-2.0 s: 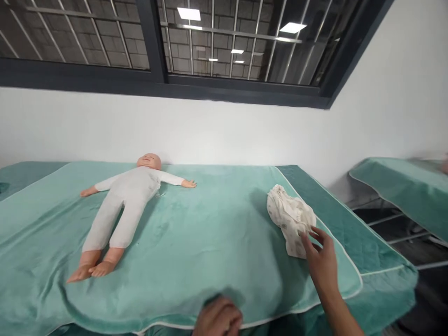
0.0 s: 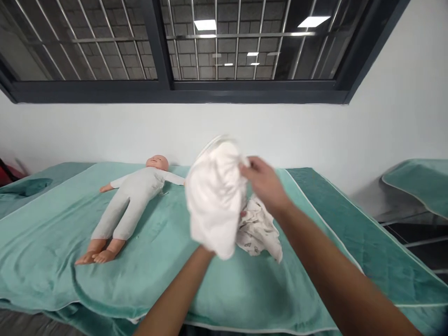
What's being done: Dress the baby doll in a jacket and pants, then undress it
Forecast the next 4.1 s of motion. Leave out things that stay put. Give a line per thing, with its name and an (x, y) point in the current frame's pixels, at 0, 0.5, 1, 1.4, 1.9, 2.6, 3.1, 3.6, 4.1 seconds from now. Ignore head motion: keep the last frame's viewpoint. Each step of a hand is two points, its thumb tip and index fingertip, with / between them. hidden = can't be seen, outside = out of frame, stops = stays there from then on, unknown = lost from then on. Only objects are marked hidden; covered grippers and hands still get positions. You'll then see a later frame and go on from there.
white patterned baby jacket: (216, 194) (178, 241) (186, 238) (188, 247) (196, 213) (202, 214) (197, 220) (235, 218) (230, 231)
white patterned baby pants: (259, 230) (276, 252) (334, 256) (321, 277) stops
right hand: (244, 166)/(244, 161) (268, 230)/(270, 230) (284, 233)/(282, 221) (209, 222)/(210, 207) (228, 188)/(235, 188) (216, 223)/(218, 198) (227, 219)/(228, 207) (267, 197)/(267, 195) (238, 221)/(235, 212)

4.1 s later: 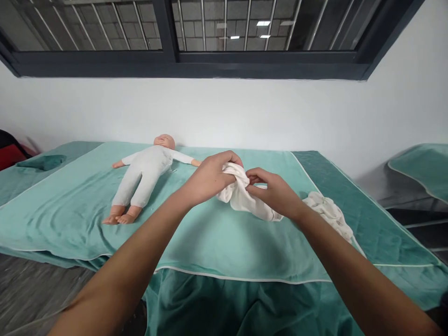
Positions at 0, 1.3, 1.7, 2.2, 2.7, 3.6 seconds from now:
white patterned baby jacket: (242, 193) (238, 207) (234, 210) (232, 189) stops
left hand: (231, 176)/(239, 171) (198, 165)/(193, 164) (223, 193)/(224, 188) (218, 174)/(213, 168) (220, 172)/(215, 168) (217, 206)/(217, 210)
right hand: (248, 188)/(245, 181) (277, 172)/(273, 171) (240, 194)/(245, 185) (245, 178)/(248, 168) (244, 177)/(240, 172) (250, 204)/(255, 211)

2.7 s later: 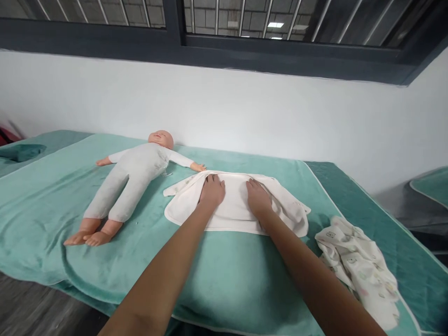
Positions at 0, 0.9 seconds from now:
left hand: (224, 180)/(217, 175) (218, 228)/(217, 233)
right hand: (252, 189)/(247, 182) (261, 229)/(265, 237)

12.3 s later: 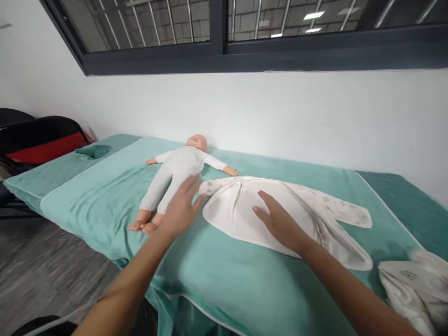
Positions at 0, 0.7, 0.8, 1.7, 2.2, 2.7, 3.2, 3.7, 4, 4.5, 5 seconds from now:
baby doll in white bodysuit: (183, 164) (188, 161) (198, 159) (284, 199) (281, 195) (286, 196) (287, 196) (285, 196) (283, 196) (283, 196) (276, 192)
white patterned baby jacket: (270, 215) (270, 215) (270, 215) (270, 215) (270, 215) (238, 217) (238, 217) (239, 217) (239, 218) (243, 216) (242, 212)
left hand: (203, 196)/(204, 182) (176, 157)/(182, 166) (187, 155)/(193, 163) (266, 196)/(261, 196) (256, 196)/(259, 197) (221, 186)/(223, 186) (224, 189)/(224, 188) (231, 183)/(230, 187) (241, 185)/(239, 189) (242, 185)/(243, 186) (253, 172)/(253, 177)
right hand: (254, 206)/(256, 192) (193, 144)/(202, 142) (203, 140)/(215, 139) (287, 169)/(291, 161) (234, 185)/(236, 181) (240, 181)/(244, 182) (238, 188)/(244, 185) (238, 184)/(245, 184) (245, 181)/(243, 180) (301, 180)/(301, 176) (296, 185)/(296, 180)

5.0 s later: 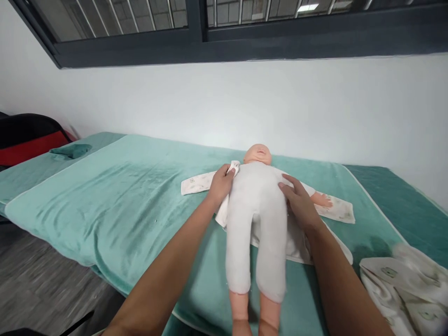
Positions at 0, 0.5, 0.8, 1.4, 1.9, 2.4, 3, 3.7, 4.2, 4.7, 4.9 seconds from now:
baby doll in white bodysuit: (258, 189) (253, 193) (251, 192) (252, 194) (251, 197) (250, 195) (245, 194) stops
white patterned baby jacket: (224, 211) (236, 204) (239, 190) (242, 204) (241, 209) (285, 221) (283, 222) (289, 215) (251, 205) (247, 200) (247, 200)
left hand: (234, 168)/(235, 173) (268, 177)/(266, 185) (240, 194)/(238, 207) (239, 196)/(242, 186) (263, 169)/(267, 165) (296, 191)/(296, 186) (280, 178)/(288, 176) (280, 184)/(282, 173) (246, 165)/(248, 165) (209, 196)/(210, 186) (190, 191)/(192, 177)
right hand: (278, 181)/(280, 175) (272, 185)/(272, 178) (278, 185)/(275, 182) (281, 184)/(278, 190) (301, 188)/(304, 181) (328, 184)/(333, 182) (295, 199)/(307, 208) (303, 180)/(302, 181) (275, 197)/(267, 191) (283, 188)/(279, 195) (293, 191)/(289, 198)

